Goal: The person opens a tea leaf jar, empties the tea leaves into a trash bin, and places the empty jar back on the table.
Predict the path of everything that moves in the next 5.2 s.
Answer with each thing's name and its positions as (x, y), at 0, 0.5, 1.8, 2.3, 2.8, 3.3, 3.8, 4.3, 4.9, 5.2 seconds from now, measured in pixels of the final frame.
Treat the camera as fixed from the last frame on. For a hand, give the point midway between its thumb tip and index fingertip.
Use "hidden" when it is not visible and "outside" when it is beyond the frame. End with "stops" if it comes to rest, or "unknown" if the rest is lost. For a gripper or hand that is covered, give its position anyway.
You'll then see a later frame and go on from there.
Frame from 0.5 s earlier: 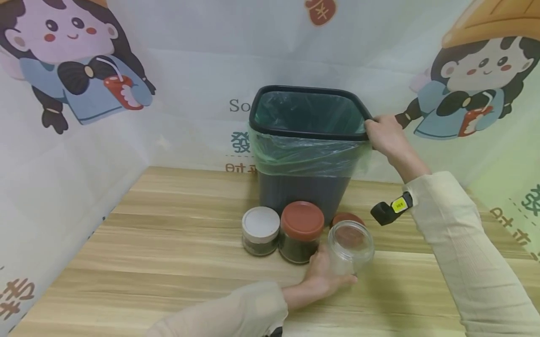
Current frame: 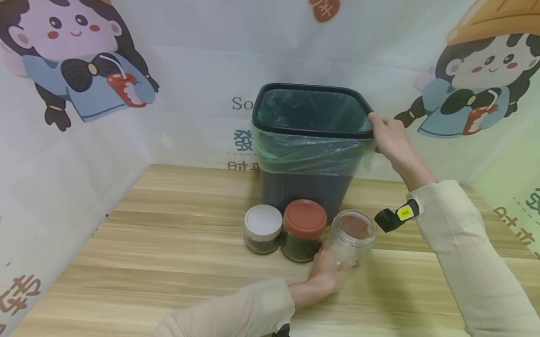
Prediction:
clear tea leaf jar: (302, 242) (302, 242) (297, 244) (296, 249) (296, 254) (296, 259) stops
red-brown screw lid: (305, 217) (305, 217) (301, 218) (300, 225) (299, 232) (299, 239) stops
left hand: (328, 243) (321, 257) (281, 233) (285, 236) (289, 236) (292, 242) stops
right hand: (355, 124) (357, 151) (292, 212) (290, 219) (289, 225) (288, 229) stops

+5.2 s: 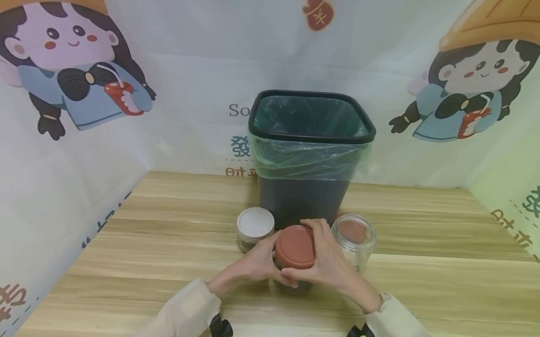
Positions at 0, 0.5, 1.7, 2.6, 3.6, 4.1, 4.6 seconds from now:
red-brown screw lid: (296, 247) (297, 248) (297, 247) (297, 247) (303, 239) (354, 218) (397, 240)
right hand: (284, 239) (287, 237) (286, 241) (287, 240) (292, 232) (337, 209) (383, 235)

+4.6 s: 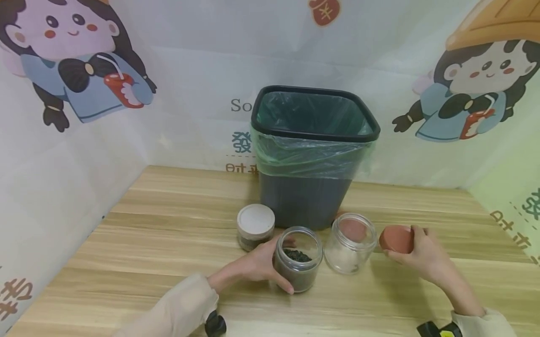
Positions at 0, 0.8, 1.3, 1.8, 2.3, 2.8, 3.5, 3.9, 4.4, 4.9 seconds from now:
clear tea leaf jar: (298, 259) (298, 259) (295, 256) (291, 249) (257, 207) (211, 138) (240, 73) (259, 66) (265, 68) (272, 66)
red-brown screw lid: (397, 240) (379, 246) (382, 249) stops
left hand: (287, 254) (287, 258) (286, 254) (284, 248) (256, 208) (217, 142) (233, 88) (245, 77) (249, 71) (253, 62)
right hand: (383, 234) (362, 243) (363, 232) (364, 192) (371, 143) (364, 115) (346, 120) (347, 128) (352, 127) (352, 128)

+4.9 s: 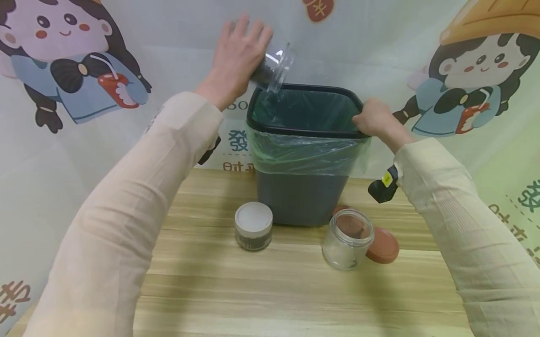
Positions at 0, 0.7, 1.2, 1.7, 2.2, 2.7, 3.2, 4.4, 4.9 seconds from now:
clear tea leaf jar: (267, 64) (275, 55) (275, 51) (276, 52) (283, 58) (288, 70) (290, 79) (293, 77) (294, 79)
left hand: (247, 60) (261, 50) (263, 48) (271, 50) (281, 52) (289, 69) (287, 78) (292, 75) (284, 76)

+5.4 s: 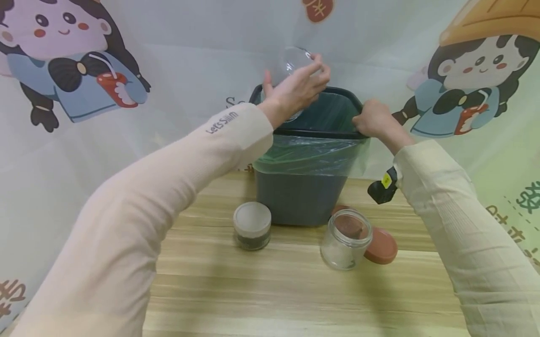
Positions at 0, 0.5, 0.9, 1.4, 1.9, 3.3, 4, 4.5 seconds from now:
clear tea leaf jar: (292, 77) (290, 74) (272, 64) (250, 62) (208, 83) (274, 212) (299, 236) (302, 239)

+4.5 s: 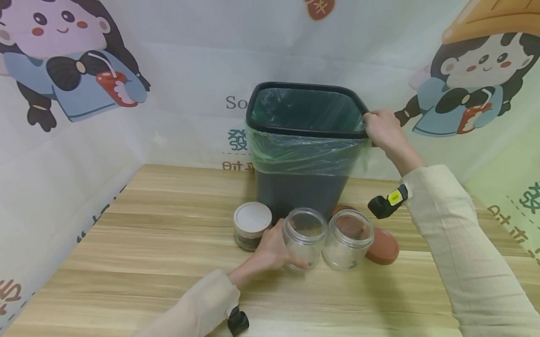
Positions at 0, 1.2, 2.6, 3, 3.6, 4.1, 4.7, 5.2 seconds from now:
small tea jar with white lid: (252, 226) (252, 226) (244, 228) (244, 230) (244, 246) (246, 246) stops
left hand: (292, 239) (290, 240) (240, 223) (245, 224) (245, 239) (248, 240) (248, 243) (247, 245)
right hand: (351, 124) (353, 122) (243, 213) (242, 218) (242, 232) (243, 233) stops

